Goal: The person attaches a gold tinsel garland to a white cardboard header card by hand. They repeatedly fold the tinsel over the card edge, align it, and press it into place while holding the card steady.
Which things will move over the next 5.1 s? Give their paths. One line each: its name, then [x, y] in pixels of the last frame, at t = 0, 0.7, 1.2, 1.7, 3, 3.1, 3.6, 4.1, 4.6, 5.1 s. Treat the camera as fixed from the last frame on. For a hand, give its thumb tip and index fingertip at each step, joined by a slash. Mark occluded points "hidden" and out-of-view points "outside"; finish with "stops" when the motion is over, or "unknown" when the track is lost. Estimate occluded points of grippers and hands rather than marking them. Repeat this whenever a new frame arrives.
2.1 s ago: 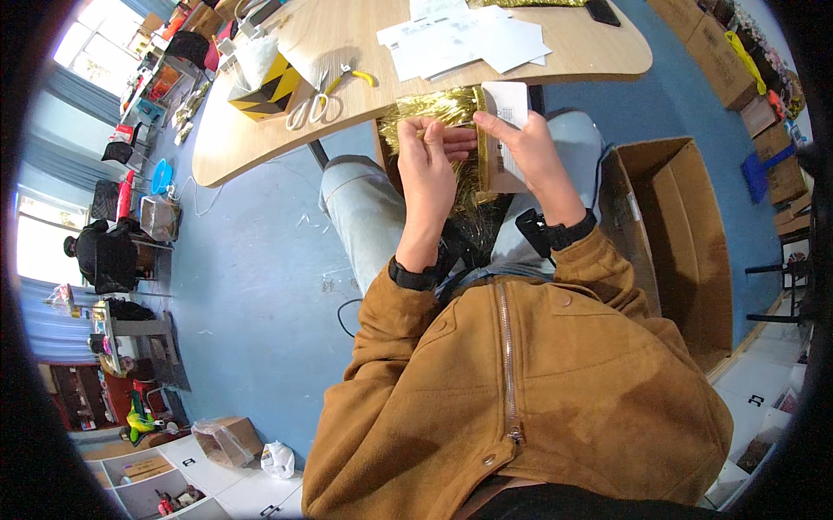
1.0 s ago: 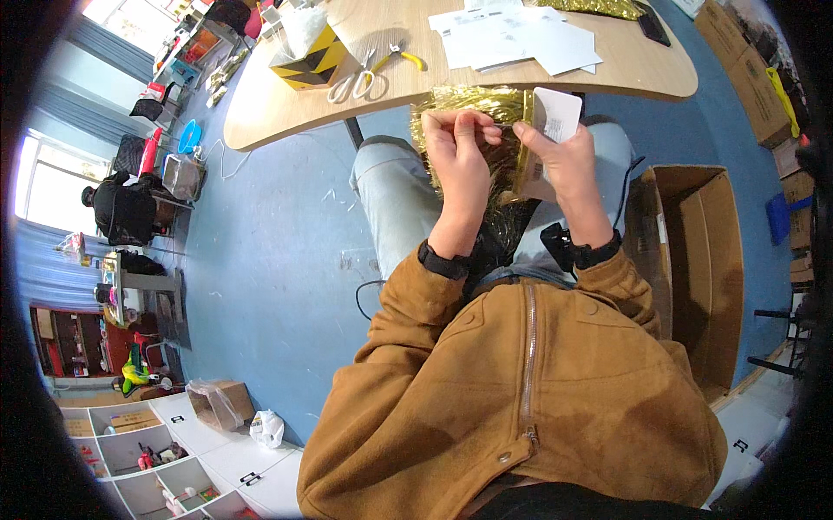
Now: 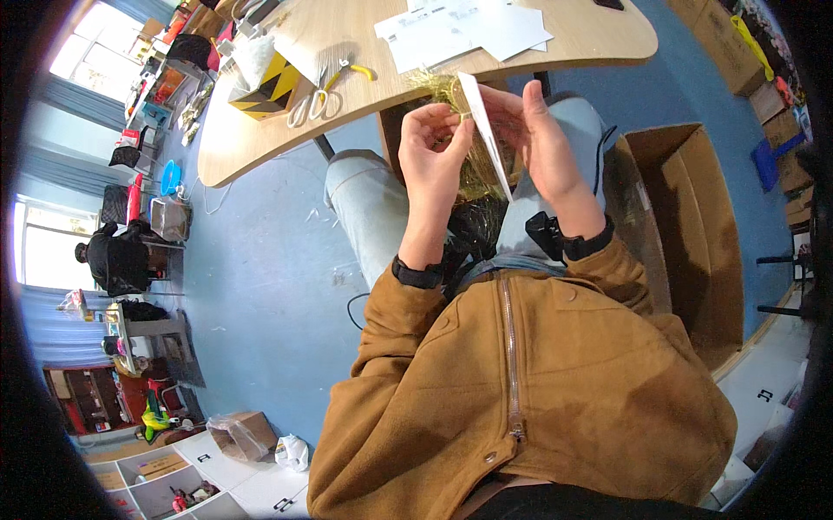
gold tinsel garland with white header card: [471, 133] [476, 134] [462, 128] [408, 52] [441, 51] [439, 50] [447, 37] outside [444, 47] [446, 55]
thin white zip tie: hidden hidden hidden hidden hidden [275, 40] [417, 29] [355, 12] [406, 59] [403, 92]
left hand: [468, 122]/[447, 110] [474, 128]/[459, 107] [447, 113]/[430, 95] [348, 37]/[341, 34] [183, 85]/[176, 87] [215, 63]/[209, 64] [412, 26]/[408, 25] [393, 12]/[394, 12] [418, 55]/[411, 52] [432, 76]/[428, 66]
right hand: [518, 91]/[475, 89] [480, 122]/[482, 104] [480, 111]/[479, 84] [411, 50]/[421, 31] [492, 29]/[491, 25] [489, 35]/[487, 33] [485, 55]/[484, 50] [452, 32]/[462, 14] [472, 81]/[491, 66] [470, 90]/[487, 76]

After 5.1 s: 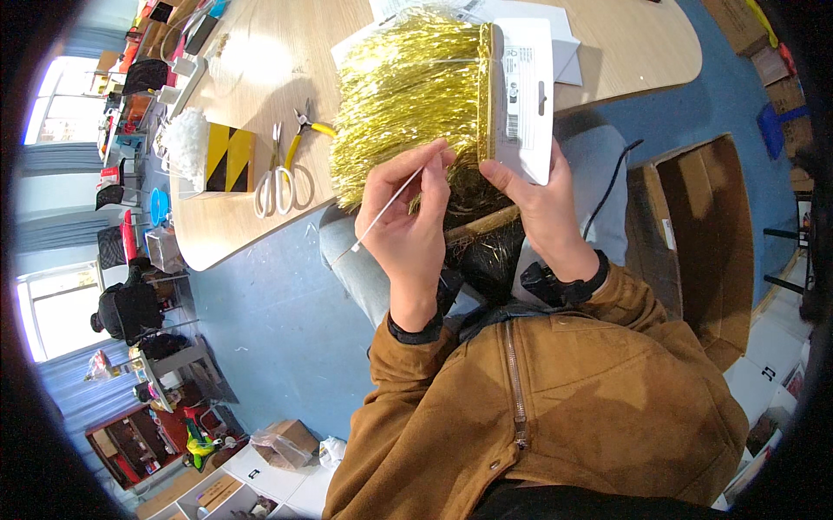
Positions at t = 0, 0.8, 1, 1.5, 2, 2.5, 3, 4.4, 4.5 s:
gold tinsel garland with white header card: [442, 104] [442, 109] [446, 110] [447, 112] [448, 110] [431, 104] [431, 104] [376, 114] [380, 111]
thin white zip tie: [394, 198] [425, 146] [437, 145] [436, 146] [435, 173] [422, 147] hidden hidden hidden
left hand: [431, 162]/[423, 146] [441, 144]/[440, 131] [443, 144]/[442, 134] [450, 151]/[444, 147] [458, 161]/[452, 149] [430, 152]/[416, 135] [390, 154]/[353, 125] [403, 155]/[366, 130] [388, 156]/[355, 133]
right hand: [484, 164]/[502, 128] [535, 140]/[510, 111] [504, 162]/[506, 129] [501, 164]/[509, 132] [499, 167]/[506, 137] [492, 157]/[495, 110] [492, 153]/[498, 100] [464, 175]/[438, 126] [461, 154]/[464, 107]

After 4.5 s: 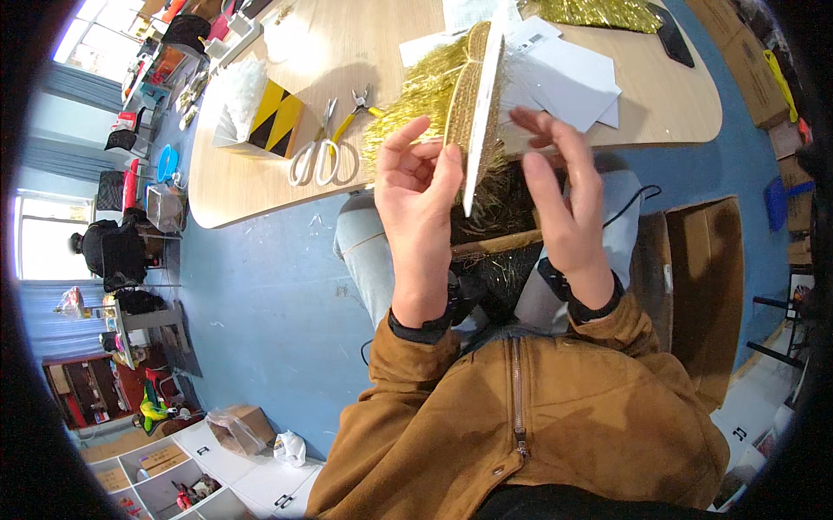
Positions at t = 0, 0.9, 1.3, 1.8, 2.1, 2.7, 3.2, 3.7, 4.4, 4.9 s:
gold tinsel garland with white header card: [453, 107] [452, 104] [455, 107] [465, 103] [476, 103] [490, 100] [496, 104] [488, 105] [493, 105] [486, 107]
thin white zip tie: hidden [473, 138] [474, 138] [502, 143] hidden hidden hidden hidden [538, 133] [520, 127]
left hand: [452, 147]/[422, 121] [433, 142]/[410, 122] [443, 144]/[415, 121] [467, 147]/[439, 118] [494, 147]/[497, 128] [522, 140]/[515, 138] [523, 140]/[517, 138] [525, 141]/[520, 131] [522, 152]/[508, 124] [506, 140]/[504, 123]
right hand: [522, 159]/[528, 121] [514, 151]/[506, 134] [506, 161]/[498, 138] [521, 158]/[507, 135] [536, 144]/[535, 130] [536, 147]/[538, 131] [550, 146]/[553, 139] [529, 144]/[533, 134] [548, 133]/[554, 125] [528, 135]/[535, 123]

